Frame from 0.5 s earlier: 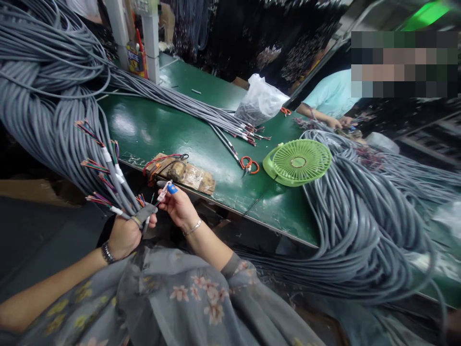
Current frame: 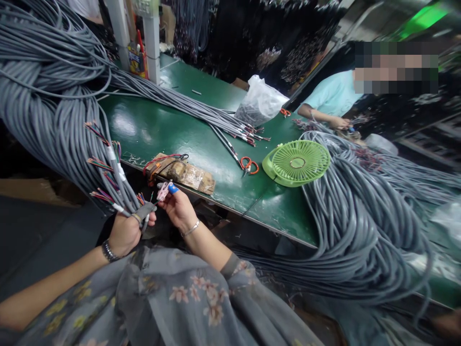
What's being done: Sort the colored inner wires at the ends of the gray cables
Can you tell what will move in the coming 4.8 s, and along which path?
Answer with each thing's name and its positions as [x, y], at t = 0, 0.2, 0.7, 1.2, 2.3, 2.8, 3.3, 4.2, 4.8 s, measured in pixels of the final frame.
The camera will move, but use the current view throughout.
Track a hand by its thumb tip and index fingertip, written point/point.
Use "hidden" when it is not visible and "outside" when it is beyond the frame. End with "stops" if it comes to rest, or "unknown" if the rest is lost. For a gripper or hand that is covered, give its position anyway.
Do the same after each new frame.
bunch of gray cables with colored wire ends: [126, 194] [124, 194] [127, 198] [120, 193] [123, 204] [130, 204] stops
left hand: [155, 205]/[150, 208] [155, 205]/[149, 207] [156, 212]/[151, 212] [155, 205]/[143, 204] [154, 217]/[144, 214] [155, 222]/[146, 219] [156, 220]/[148, 218] [157, 219]/[150, 219] [158, 221]/[148, 225]
right hand: [165, 180]/[161, 189] [165, 180]/[162, 189] [172, 177]/[161, 190] [170, 177]/[161, 192] [154, 204]/[153, 209] [146, 210]/[153, 211] [157, 205]/[161, 206] [150, 208]/[157, 210] [150, 211]/[154, 214]

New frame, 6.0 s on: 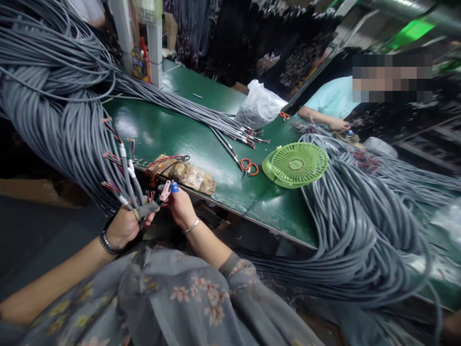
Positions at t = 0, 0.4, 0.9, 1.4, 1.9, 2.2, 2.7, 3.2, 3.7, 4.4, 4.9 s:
bunch of gray cables with colored wire ends: [132, 187] [136, 188] [134, 194] [113, 196] [130, 208] [144, 199] [141, 218] [85, 220] [137, 208] [144, 207] [124, 201]
left hand: [160, 206]/[151, 210] [161, 206]/[154, 209] [162, 211]/[153, 214] [136, 204]/[139, 203] [151, 222]/[146, 223] [154, 230]/[145, 234] [156, 234]/[151, 231] [123, 227]/[123, 225] [163, 223]/[157, 222] [160, 224]/[150, 229] [154, 215]/[147, 221]
right hand: [171, 178]/[161, 191] [171, 175]/[162, 189] [179, 177]/[165, 191] [173, 197]/[171, 204] [129, 240]/[132, 234] [126, 226]/[139, 226] [152, 226]/[154, 228] [171, 218]/[169, 217] [153, 219]/[159, 219] [147, 211]/[160, 214] [151, 213]/[158, 215]

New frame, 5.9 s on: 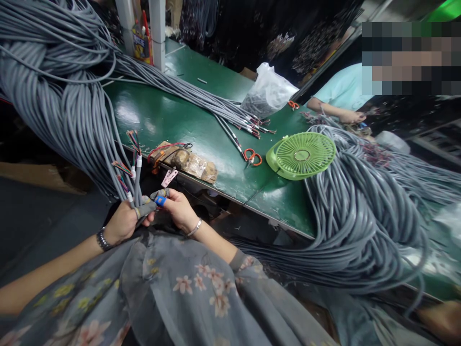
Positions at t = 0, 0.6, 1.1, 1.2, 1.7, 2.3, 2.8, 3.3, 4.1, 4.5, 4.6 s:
bunch of gray cables with colored wire ends: [135, 189] [134, 189] [135, 187] [135, 188] [136, 188] [129, 182] [140, 179] stops
left hand: [160, 206]/[152, 211] [160, 202]/[151, 210] [163, 202]/[152, 212] [162, 202]/[151, 212] [161, 203]/[151, 212] [156, 198]/[148, 205] [163, 194]/[155, 200] [163, 195]/[156, 203] [163, 194]/[153, 202] [165, 194]/[154, 205] [165, 195]/[154, 207]
right hand: [151, 199]/[155, 198] [151, 194]/[160, 199] [158, 193]/[163, 196] [158, 192]/[162, 195] [151, 196]/[157, 200] [174, 175]/[167, 188] [170, 164]/[162, 175] [170, 164]/[165, 177] [167, 167]/[165, 178] [166, 169]/[161, 182] [161, 176]/[160, 187]

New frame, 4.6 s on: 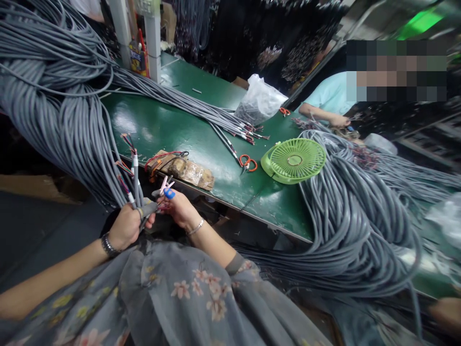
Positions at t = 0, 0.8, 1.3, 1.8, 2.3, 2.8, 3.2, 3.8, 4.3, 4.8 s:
left hand: [163, 204]/[152, 217] [157, 205]/[150, 212] [163, 203]/[154, 211] [164, 204]/[153, 215] [159, 203]/[153, 211] [163, 202]/[156, 211] [161, 206]/[153, 215] [161, 202]/[154, 208] [161, 203]/[153, 212] [160, 203]/[152, 206]
right hand: [158, 185]/[158, 196] [171, 180]/[164, 197] [170, 171]/[160, 184] [174, 170]/[162, 182] [167, 174]/[161, 183] [170, 168]/[164, 181] [173, 173]/[162, 183] [167, 174]/[161, 183] [170, 173]/[161, 182] [166, 176]/[162, 184]

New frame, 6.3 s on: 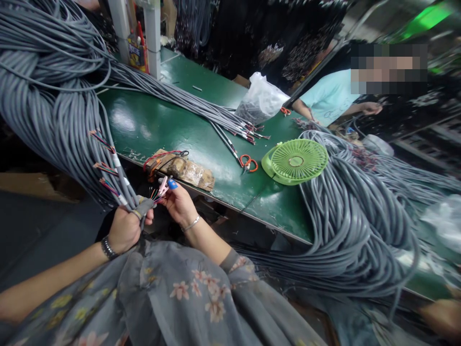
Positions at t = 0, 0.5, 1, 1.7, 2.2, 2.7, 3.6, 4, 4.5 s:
bunch of gray cables with colored wire ends: [126, 192] [128, 193] [127, 197] [137, 204] [140, 205] [136, 202] [126, 199] [119, 197] [117, 197]
left hand: [157, 202]/[149, 207] [158, 203]/[151, 207] [157, 207]/[150, 212] [159, 220]/[152, 226] [162, 221]/[152, 230] [161, 218]/[153, 224] [155, 214]/[145, 221] [151, 209]/[144, 215] [150, 203]/[142, 211]
right hand: [166, 176]/[162, 184] [169, 171]/[161, 183] [173, 174]/[158, 188] [152, 210]/[161, 209] [156, 203]/[160, 209] [147, 206]/[155, 208] [142, 205]/[152, 206] [143, 202]/[152, 206] [148, 198]/[157, 204]

